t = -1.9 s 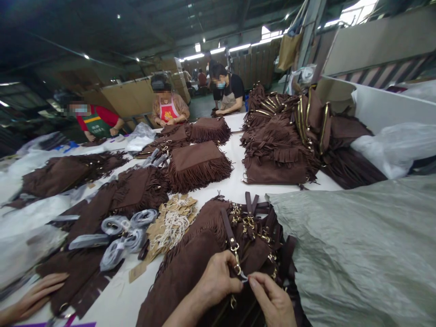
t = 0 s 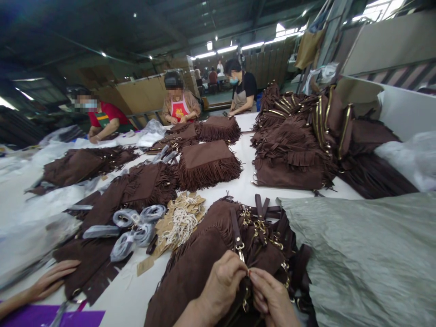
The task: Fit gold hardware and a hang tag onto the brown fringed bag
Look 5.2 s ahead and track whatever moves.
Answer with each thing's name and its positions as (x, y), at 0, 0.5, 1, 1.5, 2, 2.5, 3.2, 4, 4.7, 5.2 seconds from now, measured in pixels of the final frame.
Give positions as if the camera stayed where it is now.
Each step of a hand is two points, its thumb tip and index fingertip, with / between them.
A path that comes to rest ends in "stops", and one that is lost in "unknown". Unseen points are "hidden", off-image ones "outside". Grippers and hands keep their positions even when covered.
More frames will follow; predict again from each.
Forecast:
kraft hang tag with white string: hidden hidden hidden hidden hidden hidden hidden hidden (240, 279) (231, 274)
left hand: (241, 270)/(248, 278) (237, 274)/(241, 280) (237, 273)/(242, 281) (239, 271)/(242, 277) (238, 274)/(241, 277) (236, 280)/(241, 280) (237, 282)/(243, 288) (237, 280)/(241, 284) (229, 267)/(231, 274) (224, 262)/(222, 271)
right hand: (253, 273)/(246, 274) (251, 273)/(246, 276) (249, 275)/(244, 278) (249, 273)/(244, 276) (248, 269)/(245, 280) (247, 274)/(244, 286) (249, 291)/(244, 292) (245, 284)/(241, 291) (245, 281)/(240, 287) (243, 278)/(234, 277)

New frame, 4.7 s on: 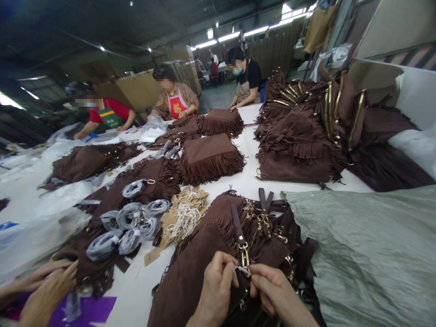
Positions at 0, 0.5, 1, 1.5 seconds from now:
kraft hang tag with white string: (244, 272) (235, 266) (234, 266) (234, 263)
left hand: (233, 260)/(235, 267) (228, 255)/(226, 263) (229, 255)/(227, 262) (238, 262)/(237, 254)
right hand: (249, 273)/(244, 279) (247, 270)/(238, 269) (244, 269)/(235, 273) (246, 268)/(239, 271)

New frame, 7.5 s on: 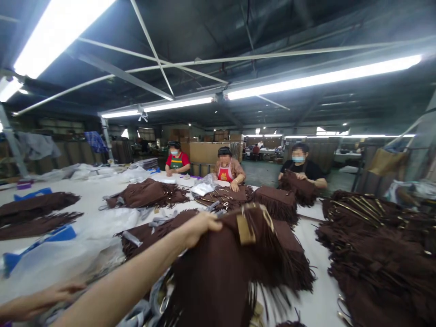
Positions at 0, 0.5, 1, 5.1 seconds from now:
brown fringed bag with gold clasp: (228, 263) (266, 241) stops
left hand: (227, 228)/(225, 227) (246, 249)/(245, 251) outside unknown

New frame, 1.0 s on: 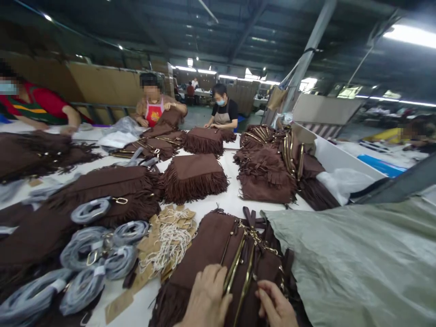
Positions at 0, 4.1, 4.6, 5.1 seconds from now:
brown fringed bag with gold clasp: (201, 259) (201, 259) (201, 259) (207, 267)
kraft hang tag with white string: hidden hidden (271, 273) (274, 257)
left hand: (225, 293)/(228, 272) (264, 305)/(270, 308) (261, 292)/(266, 296) (256, 244)/(253, 239)

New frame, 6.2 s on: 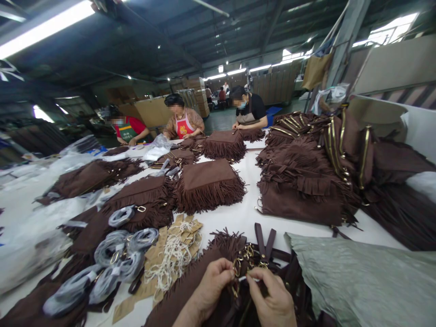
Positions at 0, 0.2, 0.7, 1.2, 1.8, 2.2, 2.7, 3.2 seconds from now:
brown fringed bag with gold clasp: (194, 289) (193, 289) (192, 289) (190, 292) (186, 297) (185, 301) (182, 307) (181, 310)
kraft hang tag with white string: (253, 285) (252, 286) (253, 286) (253, 283) (253, 282) (255, 283) (256, 294) (261, 313)
left hand: (237, 275)/(235, 275) (237, 276)/(234, 276) (238, 273)/(234, 275) (239, 274)/(235, 276) (238, 286)/(237, 283) (235, 276)/(241, 288) (225, 271)/(231, 275) (239, 280)/(239, 269)
right hand: (250, 277)/(248, 279) (247, 279)/(247, 281) (247, 279)/(244, 279) (242, 275)/(242, 281) (247, 274)/(248, 275) (245, 276)/(247, 277) (246, 283)/(242, 269) (245, 271)/(242, 275)

